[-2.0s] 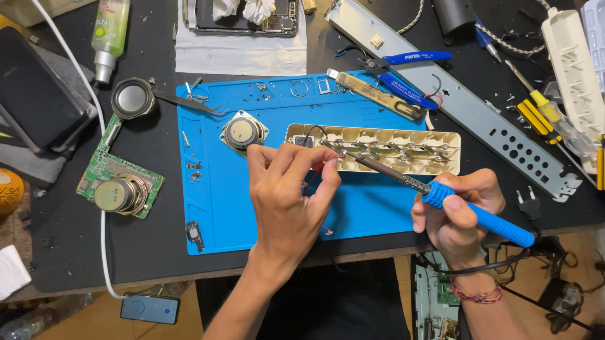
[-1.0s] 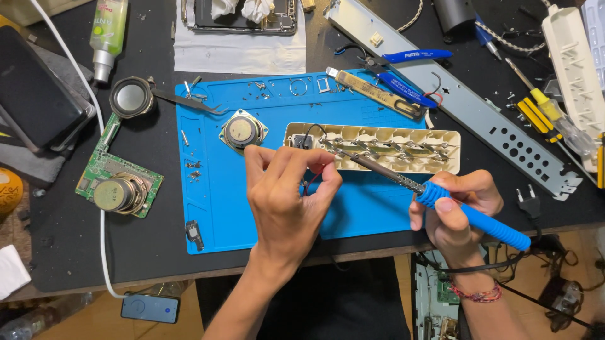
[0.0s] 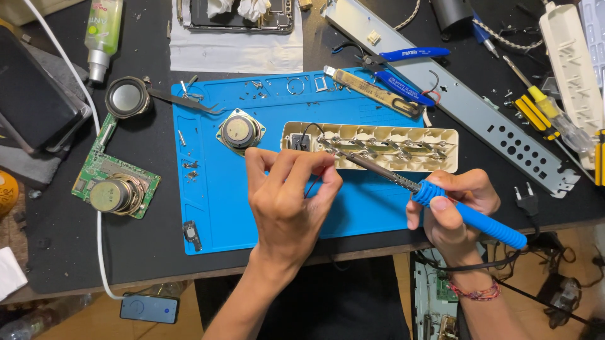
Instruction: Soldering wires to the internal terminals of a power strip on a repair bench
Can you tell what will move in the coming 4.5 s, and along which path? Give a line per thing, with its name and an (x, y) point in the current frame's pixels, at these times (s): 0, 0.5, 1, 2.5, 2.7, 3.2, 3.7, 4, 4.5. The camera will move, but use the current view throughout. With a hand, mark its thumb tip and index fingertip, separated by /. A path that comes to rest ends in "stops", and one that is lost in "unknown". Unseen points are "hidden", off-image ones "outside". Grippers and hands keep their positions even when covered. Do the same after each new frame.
left hand: (322, 158)/(330, 164) (322, 157)/(329, 163) (321, 158)/(331, 161) (320, 159)/(306, 141) (321, 161)/(302, 145) (319, 160)/(303, 145) (315, 160)/(305, 147) (314, 159)/(306, 145) (309, 159)/(304, 148)
right hand: (431, 197)/(439, 189) (431, 198)/(439, 189) (430, 198)/(436, 190) (426, 199)/(434, 188) (425, 198)/(434, 187) (424, 200)/(434, 188) (423, 199)/(432, 187) (421, 201)/(432, 190) (417, 203)/(429, 191)

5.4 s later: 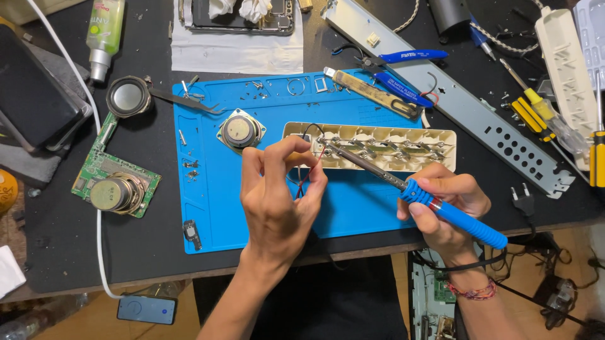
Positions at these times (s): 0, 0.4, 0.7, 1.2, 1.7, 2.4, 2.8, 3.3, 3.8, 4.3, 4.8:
blue-handled soldering iron: (416, 194) (416, 194) (417, 193) (425, 188) stops
thin red and black wire: (302, 180) (304, 181) (302, 179) (293, 173) (316, 155) (300, 163) (317, 155) (319, 155) (320, 156) stops
left hand: (305, 158)/(305, 146) (308, 159)/(306, 148) (314, 160)/(301, 148) (313, 156)/(304, 142) (313, 155)/(313, 155) (311, 153)/(316, 147) (309, 153)/(312, 149) (311, 154)/(314, 150) (310, 153)/(314, 148) (312, 154)/(315, 152) (312, 156)/(315, 154)
right hand: (410, 202)/(422, 192) (410, 202)/(423, 191) (414, 202)/(424, 191) (430, 194)/(434, 181) (437, 192)/(437, 179) (432, 193)/(434, 181) stops

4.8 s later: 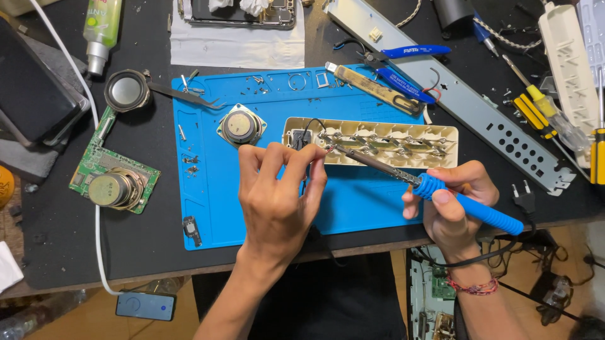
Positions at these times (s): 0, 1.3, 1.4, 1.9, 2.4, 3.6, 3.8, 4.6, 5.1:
thin red and black wire: (327, 151) (322, 151) (322, 151) (325, 151) (327, 151) (327, 151) (326, 151) (301, 168) (304, 167)
right hand: (434, 191)/(437, 180) (435, 191)/(436, 181) (435, 191)/(436, 181) (435, 190)/(436, 180) (435, 190)/(435, 180) (439, 189)/(437, 179) (441, 186)/(439, 179) (446, 187)/(443, 180) (446, 189)/(441, 180)

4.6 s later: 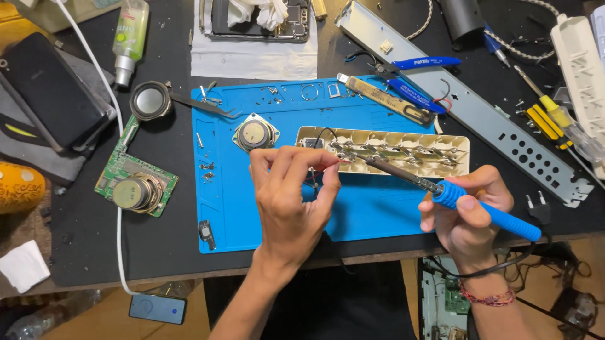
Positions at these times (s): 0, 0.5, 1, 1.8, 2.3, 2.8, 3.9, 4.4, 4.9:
thin red and black wire: (314, 176) (317, 175) (317, 180) (318, 185) (318, 188) (317, 189) (316, 189) (324, 187) (330, 192)
left hand: (331, 161)/(335, 162) (329, 159)/(333, 161) (329, 158)/(333, 161) (329, 161)/(336, 161) (333, 163)/(337, 164) (331, 164)/(333, 165) (330, 164)/(332, 165) (334, 162)/(342, 165) (343, 168)/(351, 169)

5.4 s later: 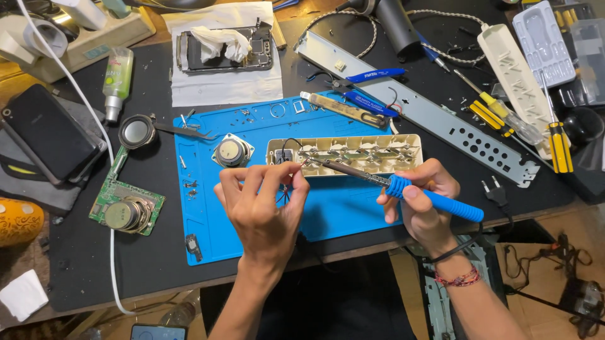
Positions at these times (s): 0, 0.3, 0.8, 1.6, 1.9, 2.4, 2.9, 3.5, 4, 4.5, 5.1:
blue-handled soldering iron: (397, 186) (397, 187) (396, 186) (394, 186) (394, 187) (394, 187) (434, 173) (533, 161) (518, 161) (531, 155) (543, 154)
thin red and black wire: (285, 190) (286, 191) (284, 191) (283, 191) (282, 191) (283, 190) (326, 165) (316, 136) (382, 142) (449, 116) (463, 111)
left hand: (294, 167)/(296, 170) (294, 168)/(298, 169) (291, 166)/(296, 168) (288, 166)/(294, 167) (288, 166)/(294, 166) (288, 166)/(294, 164) (336, 146)/(338, 148) (308, 141)/(312, 140) (381, 144)/(380, 140) (442, 117)/(448, 112) (456, 119)/(456, 101)
right hand: (403, 188)/(402, 181) (402, 188)/(401, 180) (403, 186)/(400, 179) (403, 186)/(399, 179) (402, 186)/(399, 178) (402, 186)/(400, 178) (444, 175)/(439, 167) (543, 165)/(539, 155) (527, 164)/(528, 153) (535, 156)/(535, 144) (548, 155)/(539, 144)

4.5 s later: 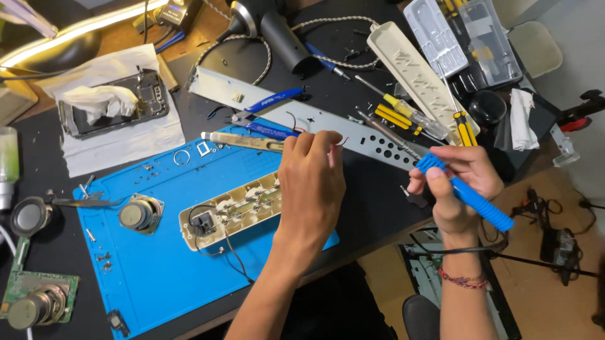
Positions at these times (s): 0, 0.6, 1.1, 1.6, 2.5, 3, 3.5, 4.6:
blue-handled soldering iron: (431, 165) (446, 159) (458, 158) (437, 166) (432, 170) (433, 172) (430, 175) (429, 177)
thin red and black wire: (339, 144) (358, 132) (368, 128) (361, 132) stops
left hand: (332, 146)/(337, 140) (354, 140)/(348, 124) (364, 135)/(357, 121) (354, 139)/(349, 121) (356, 137)/(348, 120) (357, 138)/(350, 122) (358, 137)/(352, 124) (357, 136)/(355, 128)
right hand: (432, 167)/(434, 152) (448, 160)/(443, 148) (466, 157)/(457, 150) (429, 160)/(432, 152) (421, 169)/(429, 159) (423, 166)/(429, 159) (417, 169)/(426, 163) (415, 173)/(423, 165)

